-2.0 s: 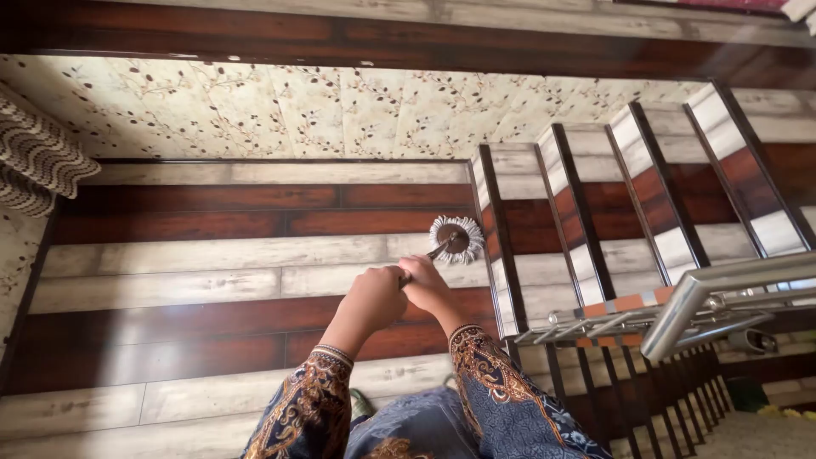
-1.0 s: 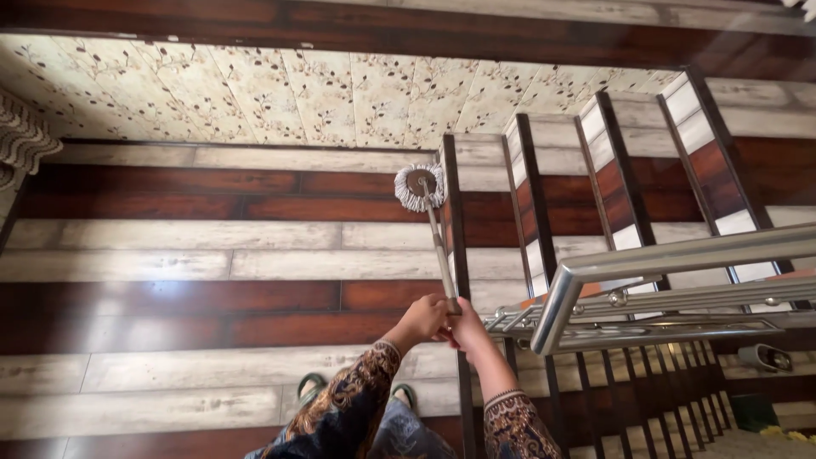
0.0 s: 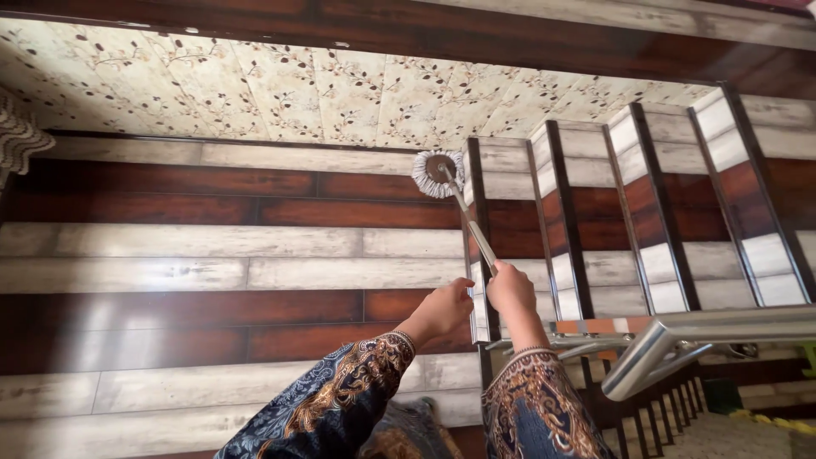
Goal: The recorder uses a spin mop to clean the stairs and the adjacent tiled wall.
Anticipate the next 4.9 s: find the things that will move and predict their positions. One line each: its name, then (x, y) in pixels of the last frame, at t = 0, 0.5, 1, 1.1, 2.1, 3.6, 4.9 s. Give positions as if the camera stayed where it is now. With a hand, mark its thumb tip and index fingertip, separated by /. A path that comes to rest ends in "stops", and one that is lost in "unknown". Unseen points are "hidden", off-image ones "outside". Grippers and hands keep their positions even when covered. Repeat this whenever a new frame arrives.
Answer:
spin mop with round white head and metal handle: (446, 177) (428, 248) (427, 191) (430, 182) (357, 137) (277, 153) (170, 141)
left hand: (469, 303)/(470, 284) (510, 341)/(521, 315) (465, 304)/(469, 275) (456, 302)/(460, 272) (335, 208)/(316, 182) (140, 163)/(145, 177) outside
right hand: (493, 279)/(496, 260) (528, 353)/(524, 330) (482, 296)/(483, 280) (480, 283)/(480, 269) (326, 179)/(326, 188) (194, 143)/(195, 151) outside

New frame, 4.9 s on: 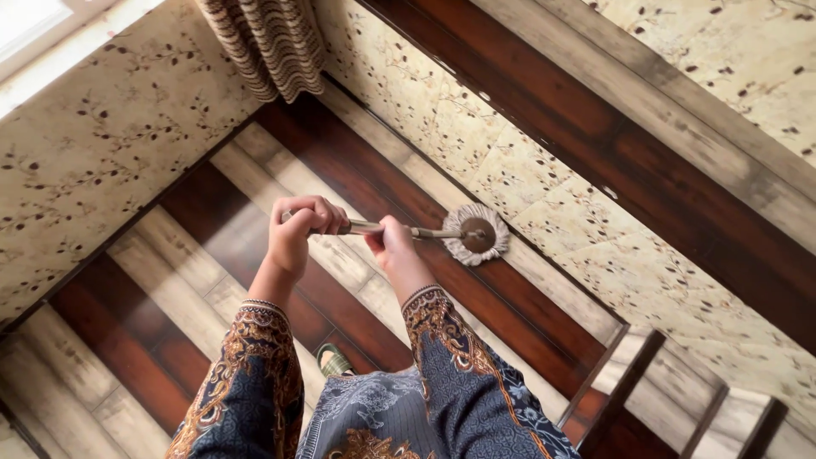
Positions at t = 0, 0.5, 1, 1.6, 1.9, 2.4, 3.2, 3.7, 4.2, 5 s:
spin mop with round white head and metal handle: (467, 235) (547, 272) (643, 338) (532, 244) (451, 204) (342, 136) (311, 103) (332, 99) (416, 130) (496, 186)
left hand: (319, 218)/(316, 230) (424, 221)/(421, 231) (545, 280)/(544, 287) (426, 211)/(424, 221) (325, 199)/(325, 210) (233, 191)/(236, 200) (346, 132)/(327, 112) (423, 185)/(420, 167) (561, 232)/(550, 202) (648, 297)/(639, 271)
right hand: (380, 219)/(379, 221) (458, 239)/(457, 242) (553, 303)/(556, 308) (451, 223)/(455, 228) (384, 207)/(387, 211) (310, 189)/(314, 191) (330, 146)/(334, 150) (443, 174)/(442, 163) (555, 225)/(553, 209) (658, 285)/(654, 280)

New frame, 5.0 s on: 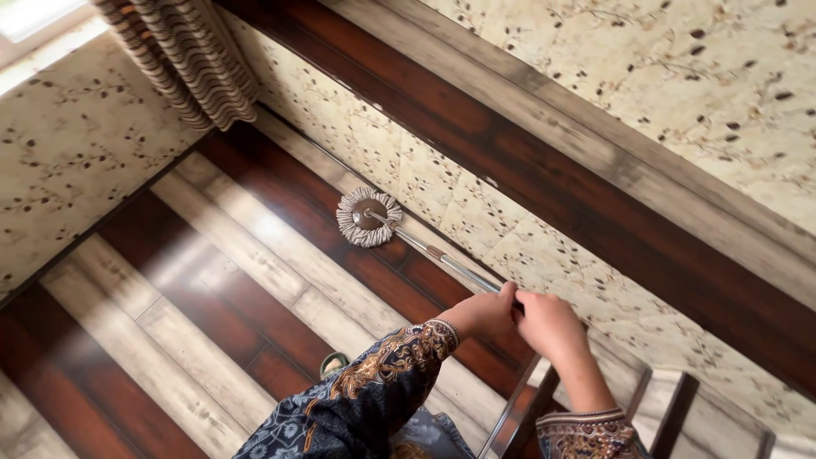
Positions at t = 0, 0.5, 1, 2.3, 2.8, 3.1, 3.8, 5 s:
spin mop with round white head and metal handle: (377, 219) (312, 165) (249, 125) (244, 137) (219, 134) (214, 132) (163, 119) (107, 169)
left hand: (513, 319)/(510, 294) (430, 262)/(431, 240) (362, 214)/(354, 185) (344, 174)/(339, 148) (287, 183)/(282, 160) (210, 194)/(204, 173) (64, 176)/(49, 178) (53, 262)/(50, 272)
right hand: (513, 309)/(512, 304) (443, 267)/(443, 262) (363, 201)/(372, 206) (348, 156)/(351, 160) (307, 165)/(315, 163) (270, 169)/(278, 165) (120, 165)/(124, 165) (128, 253)/(130, 253)

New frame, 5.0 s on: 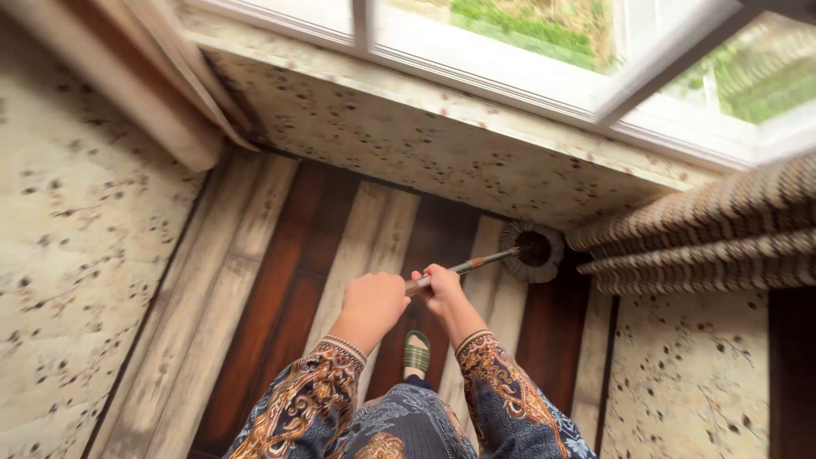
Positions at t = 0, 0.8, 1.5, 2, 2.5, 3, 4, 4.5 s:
spin mop with round white head and metal handle: (523, 251) (303, 235) (165, 219) (121, 198) (193, 205) (279, 226) (109, 192) (254, 202)
left hand: (407, 303)/(394, 297) (165, 402)/(152, 405) (9, 419)/outside outside outside (64, 342)/(72, 351) outside (7, 281)/(21, 295)
right hand: (426, 268)/(428, 271) (226, 317)/(256, 304) (106, 338)/(153, 313) (108, 291)/(113, 293) (140, 282)/(140, 286) (224, 276)/(227, 277) (120, 264)/(122, 266) (186, 238)/(184, 243)

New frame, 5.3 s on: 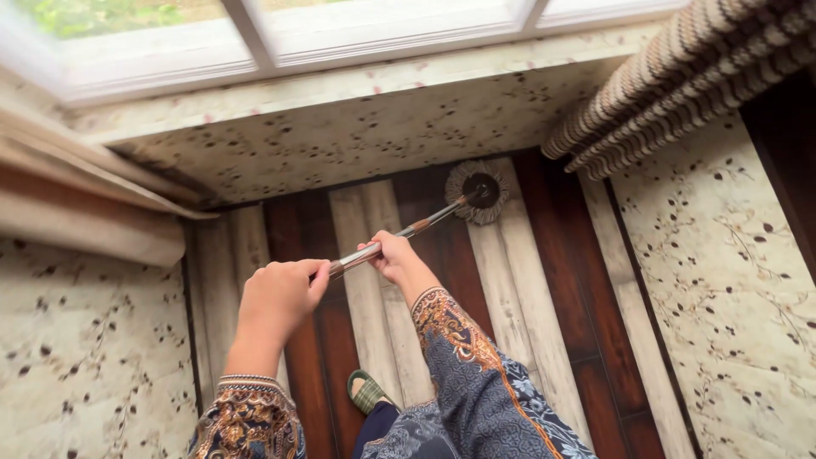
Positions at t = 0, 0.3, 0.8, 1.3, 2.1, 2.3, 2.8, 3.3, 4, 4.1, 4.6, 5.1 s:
spin mop with round white head and metal handle: (471, 196) (542, 171) (604, 167) (554, 183) (342, 254) (326, 268) (325, 288) (201, 426) outside outside (84, 433) (58, 393)
left hand: (325, 265)/(322, 270) (413, 220)/(408, 226) (540, 227)/(529, 226) (482, 272)/(470, 266) (299, 408)/(286, 418) (303, 409)/(296, 418) (357, 428)/(340, 411) outside outside outside outside outside
right hand: (375, 236)/(375, 239) (439, 208)/(439, 212) (541, 202)/(539, 205) (475, 237)/(488, 232) (299, 338)/(313, 310) (299, 336)/(311, 319) (334, 376)/(343, 358) outside outside outside outside/(152, 449) outside

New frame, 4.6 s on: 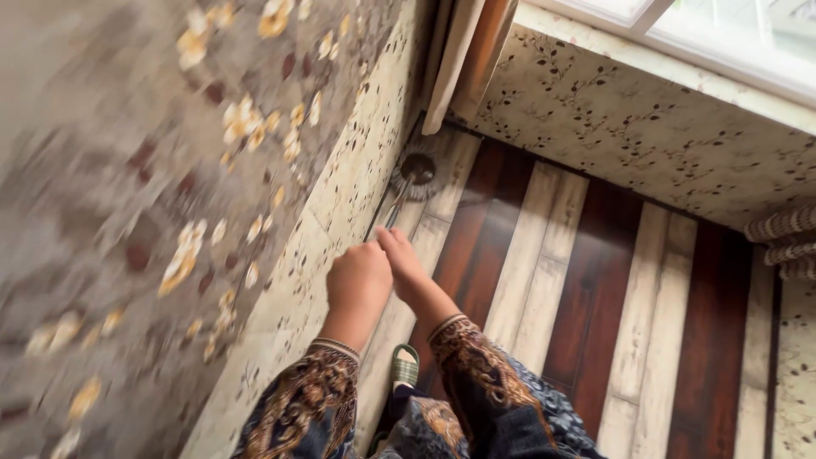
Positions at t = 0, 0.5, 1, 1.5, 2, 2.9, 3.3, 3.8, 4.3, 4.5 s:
spin mop with round white head and metal handle: (413, 176) (444, 133) (434, 225) (423, 273) (469, 190) (451, 289) (467, 275) (517, 167) (505, 255) (494, 305)
left hand: (376, 254)/(375, 263) (414, 230)/(409, 229) (420, 301)/(414, 299) (413, 359)/(401, 326) (431, 289)/(431, 278) (485, 387)/(485, 372) (524, 415)/(504, 390) (496, 302)/(509, 281) (533, 358)/(545, 353) (547, 425)/(554, 419)
right hand: (379, 232)/(388, 231) (400, 251)/(417, 207) (395, 301)/(416, 266) (391, 344)/(396, 330) (417, 278)/(423, 260) (413, 347)/(419, 331) (442, 354)/(445, 326) (479, 266)/(478, 253) (483, 309)/(486, 297) (489, 345)/(477, 332)

